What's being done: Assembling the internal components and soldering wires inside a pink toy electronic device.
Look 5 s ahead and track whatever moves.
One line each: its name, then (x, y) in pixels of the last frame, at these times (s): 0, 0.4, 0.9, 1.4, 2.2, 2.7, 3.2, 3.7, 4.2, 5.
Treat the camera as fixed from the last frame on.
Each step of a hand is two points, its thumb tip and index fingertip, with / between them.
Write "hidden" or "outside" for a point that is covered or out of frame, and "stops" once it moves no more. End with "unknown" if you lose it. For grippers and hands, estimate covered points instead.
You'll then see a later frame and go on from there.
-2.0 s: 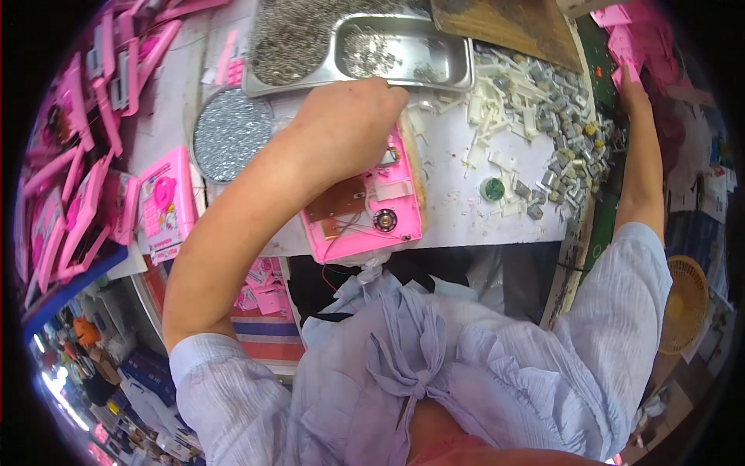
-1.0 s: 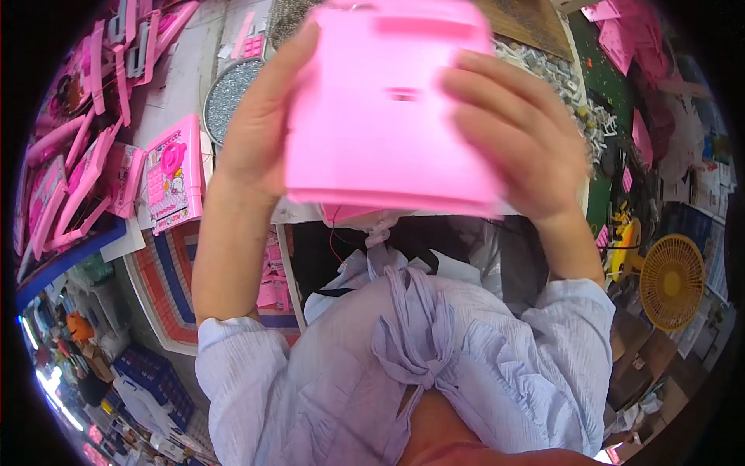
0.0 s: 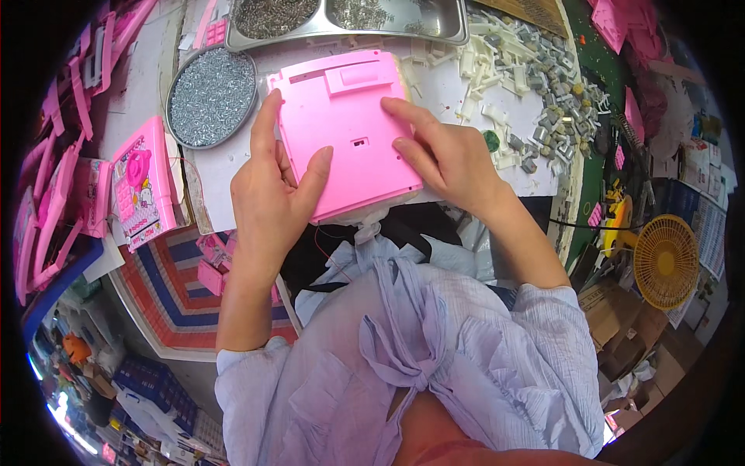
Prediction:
left hand: (326, 156)/(271, 99) (317, 177)/(285, 136) (212, 119)/(207, 121) (214, 103)/(214, 104) (322, 157)/(331, 145) (360, 171)/(369, 162) (325, 124)/(314, 127) (380, 123)/(367, 116) (362, 120)/(348, 120) (376, 143)/(366, 132)
right hand: (400, 145)/(388, 102) (397, 160)/(383, 115) (374, 108)/(377, 98) (222, 75)/(223, 57) (360, 123)/(347, 109) (387, 171)/(372, 148) (374, 50)/(372, 49) (372, 61)/(372, 58) (376, 51)/(375, 52) (442, 73)/(433, 51)

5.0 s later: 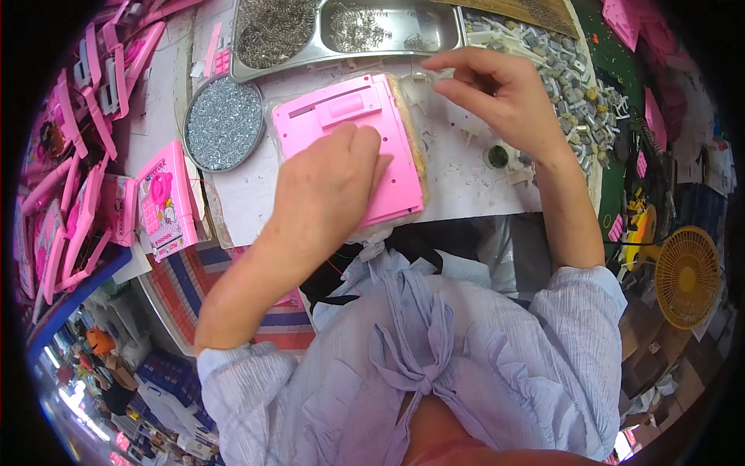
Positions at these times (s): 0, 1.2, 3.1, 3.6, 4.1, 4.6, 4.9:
grey electric screwdriver: hidden hidden (583, 221) (587, 153) (528, 17) (584, 120) (573, 136)
left hand: (378, 164)/(368, 155) (211, 129)/(206, 126) (356, 178)/(352, 168) (358, 182)/(355, 173) (362, 187)/(352, 185) stops

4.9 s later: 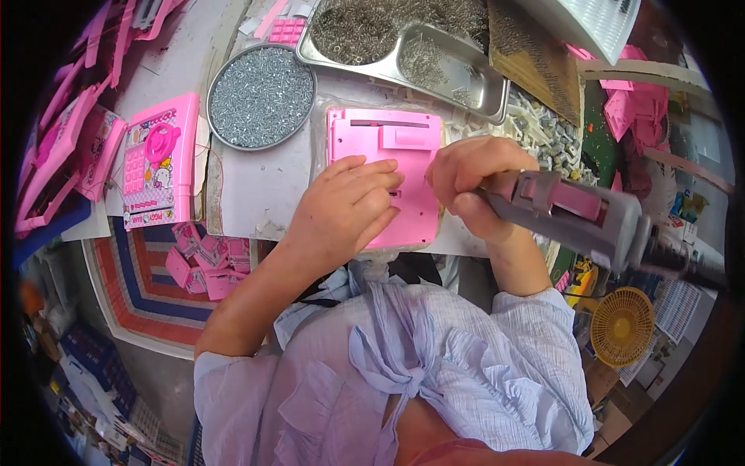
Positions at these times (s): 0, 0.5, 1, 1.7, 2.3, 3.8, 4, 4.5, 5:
grey electric screwdriver: (565, 213) (585, 225) (506, 42) (474, 74) (555, 158) (482, 330) (427, 358) (618, 275) (580, 167)
left hand: (391, 212)/(382, 206) (377, 205)/(377, 191) (267, 116)/(261, 108) (309, 148)/(300, 142) (335, 178)/(328, 169) (334, 239)/(335, 225) (330, 244)/(354, 210) (350, 227)/(370, 201) (390, 209)/(407, 190)
right hand: (448, 203)/(462, 181) (538, 280)/(515, 204) (375, 56)/(372, 33) (325, 108)/(353, 98) (443, 184)/(365, 111) (368, 314)/(366, 256) (344, 307)/(358, 276) (558, 245)/(554, 219) (502, 144)/(506, 135)

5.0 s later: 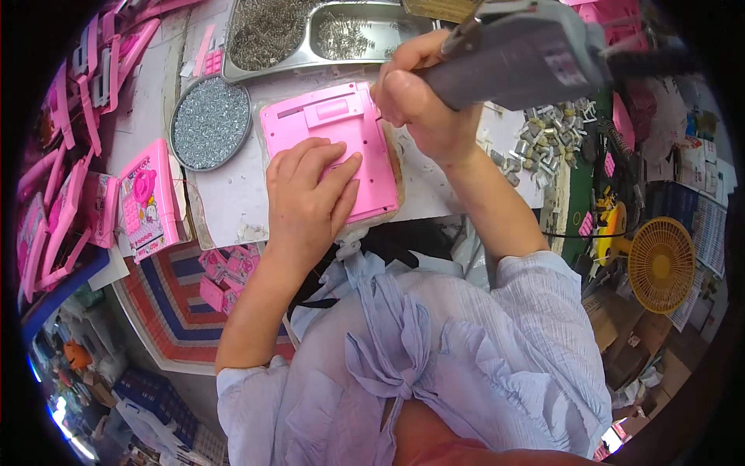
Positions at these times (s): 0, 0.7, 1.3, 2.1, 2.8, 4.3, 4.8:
grey electric screwdriver: (512, 64) (548, 97) (637, 191) (546, 16) hidden hidden hidden
pink toy panel with keypad, circuit board and black mechanism: (148, 200) (148, 200) (148, 200) (144, 186) (59, 208) (330, 157) (337, 149)
left hand: (348, 184)/(355, 160) (346, 180)/(353, 157) (294, 160)/(275, 138) (148, 244)/(129, 232) (64, 273)/(45, 255) (291, 234)/(311, 203) (317, 232)/(317, 218)
right hand: (396, 74)/(401, 64) (407, 111)/(411, 94) (620, 174)/(608, 114) (526, 48)/outside (390, 165)/(372, 151) (357, 147)/(347, 135) (368, 151)/(361, 141)

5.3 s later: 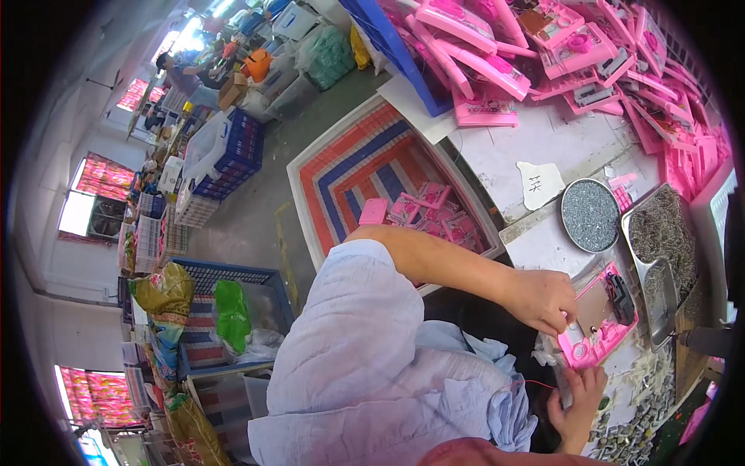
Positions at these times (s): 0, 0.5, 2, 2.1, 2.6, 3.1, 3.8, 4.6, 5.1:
left hand: (549, 340)/(554, 330) (578, 360)/(578, 354) (551, 352)/(566, 351) (550, 357)/(568, 356) (545, 369)/(568, 372) (545, 367)/(569, 366) (506, 347)/(507, 343) (530, 326)/(541, 319) (535, 334)/(541, 326)
right hand: (565, 384)/(571, 365) (623, 377)/(608, 382) (564, 375)/(573, 370) (564, 377)/(573, 369) (598, 403)/(599, 382) (529, 409)/(534, 397) (532, 338)/(549, 325) unknown

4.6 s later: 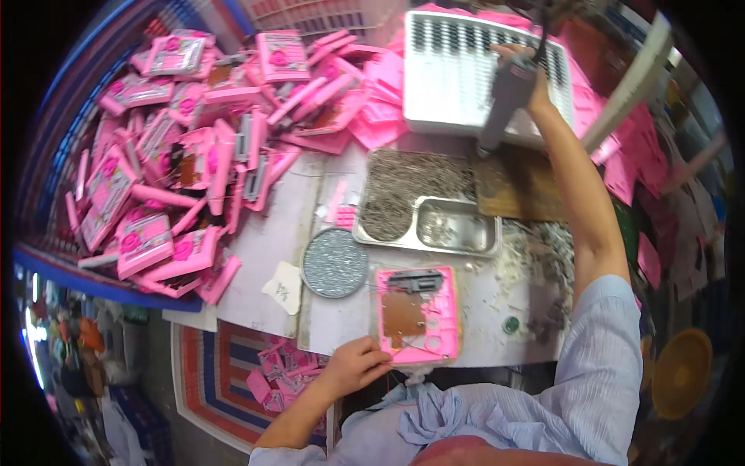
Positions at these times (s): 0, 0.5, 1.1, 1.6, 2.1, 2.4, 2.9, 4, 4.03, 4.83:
small round black speaker: hidden hidden (553, 222) (425, 347) stops
white plastic latch: hidden hidden hidden hidden hidden hidden (512, 314) (491, 334) (489, 332) (484, 294)
small metal springs: hidden hidden hidden hidden hidden hidden hidden (438, 220) (437, 222) (460, 266)
left hand: (384, 372)/(383, 362) (394, 370)/(392, 361) (384, 372)/(382, 362) (382, 374)/(380, 363) (371, 373)/(379, 366) (397, 365)/(408, 353) (426, 351)/(430, 337) (437, 210)/(440, 209) (434, 210)/(438, 211) (453, 262)/(454, 261)
right hand: (485, 66)/(482, 54) (447, 50)/(446, 46) (552, 219)/(554, 211) (437, 346)/(433, 338) (463, 311)/(460, 302) (476, 278)/(478, 273) (507, 323)/(512, 310) (487, 344)/(491, 330) (485, 342)/(489, 328) (465, 265)/(469, 261)

